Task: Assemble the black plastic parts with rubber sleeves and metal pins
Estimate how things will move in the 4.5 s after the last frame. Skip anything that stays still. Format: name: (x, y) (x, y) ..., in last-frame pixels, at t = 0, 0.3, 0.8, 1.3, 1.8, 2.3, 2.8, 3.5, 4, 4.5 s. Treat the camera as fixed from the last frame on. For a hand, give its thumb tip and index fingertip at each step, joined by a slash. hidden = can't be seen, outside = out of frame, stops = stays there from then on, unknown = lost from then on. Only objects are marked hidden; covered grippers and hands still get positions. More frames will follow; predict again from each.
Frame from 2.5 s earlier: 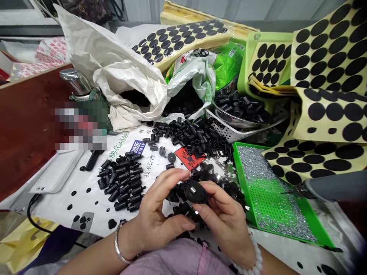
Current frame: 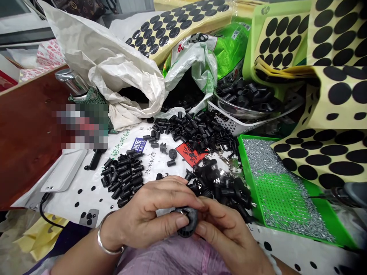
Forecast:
black flanged plastic part with sleeve and pin: (186, 220) (185, 215) (183, 187) (181, 183) (179, 181) (179, 181) (178, 181) (178, 178) (180, 181) (182, 180)
left hand: (186, 223)/(208, 209) (185, 212)/(204, 201) (173, 178)/(184, 172) (171, 172)/(181, 168) (169, 171)/(179, 166) (169, 169)/(180, 164) (168, 172)/(179, 167) (170, 169)/(180, 165) (172, 169)/(183, 167) (175, 177)/(183, 166)
right hand: (195, 225)/(185, 216) (191, 238)/(189, 219) (190, 197)/(187, 184) (186, 194)/(186, 178) (186, 186)/(182, 178) (184, 188)/(182, 174) (183, 183)/(179, 189) (184, 183)/(182, 178) (184, 189)/(185, 177) (188, 187)/(184, 177)

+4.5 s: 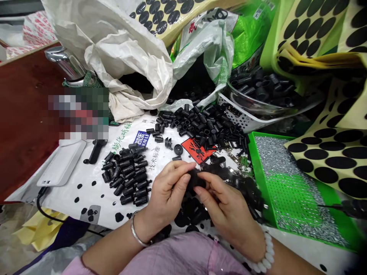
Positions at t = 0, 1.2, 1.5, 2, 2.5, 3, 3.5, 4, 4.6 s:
black flanged plastic part with sleeve and pin: (194, 180) (191, 171) (192, 171) (190, 170) (190, 170) (186, 171) (187, 172) (186, 172) (195, 176)
left hand: (186, 177)/(196, 165) (185, 176)/(188, 158) (185, 176)/(189, 159) (184, 173)/(188, 158) (183, 171)/(188, 157) (182, 172)/(186, 158) (181, 172)/(186, 157) (181, 170)/(184, 156) (188, 187)/(198, 165)
right hand: (200, 188)/(196, 177) (195, 178)/(191, 172) (194, 179)/(191, 175) (193, 178)/(191, 176) (192, 178)/(195, 173) (190, 180)/(196, 189) (188, 183)/(195, 180) (188, 181)/(191, 173) (199, 175)/(195, 187)

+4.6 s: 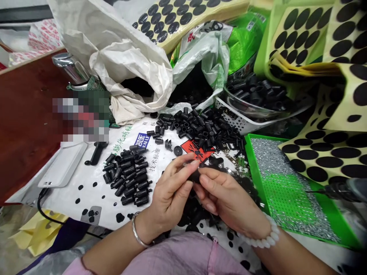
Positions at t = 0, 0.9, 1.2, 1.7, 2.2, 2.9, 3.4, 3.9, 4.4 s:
black flanged plastic part with sleeve and pin: (195, 175) (205, 179) (207, 189) (207, 197) (203, 199) (195, 197) (197, 188) (199, 198) hidden
left hand: (189, 185)/(198, 164) (205, 191)/(212, 182) (200, 189)/(211, 177) (203, 200)/(210, 190) (197, 183)/(207, 188) (186, 176)/(198, 169) (188, 175)/(196, 164) (190, 191)/(202, 176) (195, 184)/(196, 163)
right hand: (199, 174)/(195, 185) (229, 185)/(226, 167) (220, 190)/(212, 185) (221, 196)/(212, 195) (219, 205)/(210, 202) (209, 202)/(207, 206) (209, 196)/(198, 178) (195, 207)/(190, 193) (216, 184)/(216, 166)

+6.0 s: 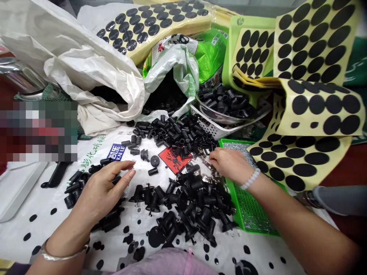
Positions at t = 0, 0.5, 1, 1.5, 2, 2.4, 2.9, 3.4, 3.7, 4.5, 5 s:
round black plastic base: (155, 160) (155, 160) (155, 160) (161, 162) (169, 164) (177, 188) (178, 201) (175, 205) (176, 204) (180, 213) (178, 214)
small metal pin: hidden hidden hidden (201, 154) (191, 158) (183, 175) (171, 198) (177, 205) (180, 209) (180, 212) (178, 213)
left hand: (135, 173)/(134, 165) (130, 171)/(131, 165) (138, 158)/(138, 149) (158, 161)/(160, 158) (172, 168)/(175, 160) (180, 190)/(186, 178) (180, 201)/(185, 192) (169, 211)/(178, 191) (173, 210)/(180, 194) (175, 222)/(182, 217) (168, 212)/(180, 213)
right hand: (210, 163)/(211, 159) (203, 162)/(205, 165) (203, 165)/(202, 169) (202, 153)/(203, 155) (195, 158)/(187, 150) (187, 175)/(178, 166) (188, 200)/(179, 198) (185, 215)/(173, 209) (184, 213)/(173, 206) (186, 212)/(179, 214) (177, 228)/(169, 202)

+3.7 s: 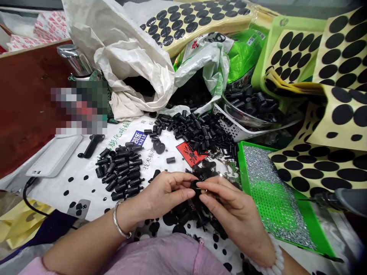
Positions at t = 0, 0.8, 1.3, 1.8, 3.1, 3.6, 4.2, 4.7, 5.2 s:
round black plastic base: (196, 189) (201, 197) (197, 198) (201, 199) hidden (220, 194) (209, 189) (193, 186) (195, 193)
small metal pin: (202, 192) (202, 195) (200, 195) (204, 198) hidden (211, 188) (200, 185) (187, 181) (189, 187)
black cylindrical sleeve part: hidden hidden hidden hidden hidden hidden (161, 170) (180, 180) (185, 187)
left hand: (195, 192)/(200, 181) (196, 203)/(201, 201) (189, 194)/(199, 198) (191, 196)/(198, 198) (146, 161)/(146, 157) (135, 162)/(134, 161) (163, 173)/(165, 166) (180, 184)/(187, 177) (180, 188)/(191, 181)
right hand: (206, 196)/(196, 188) (208, 196)/(201, 195) (198, 208)/(193, 184) (198, 210)/(199, 186) unknown

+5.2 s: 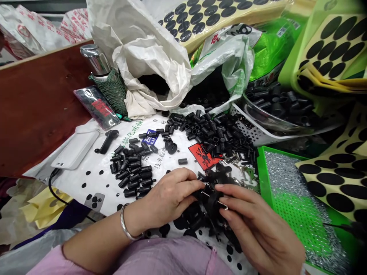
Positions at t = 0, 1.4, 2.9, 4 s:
round black plastic base: (213, 202) (206, 207) (211, 213) (210, 206)
black cylindrical sleeve part: (200, 192) (198, 200) (201, 206) (204, 204)
left hand: (194, 193)/(207, 187) (201, 202)/(207, 198) (198, 209)/(205, 207) (203, 208)/(202, 205)
right hand: (228, 212)/(219, 204) (222, 222)/(207, 199) (213, 229)/(213, 202) (216, 222)/(214, 188)

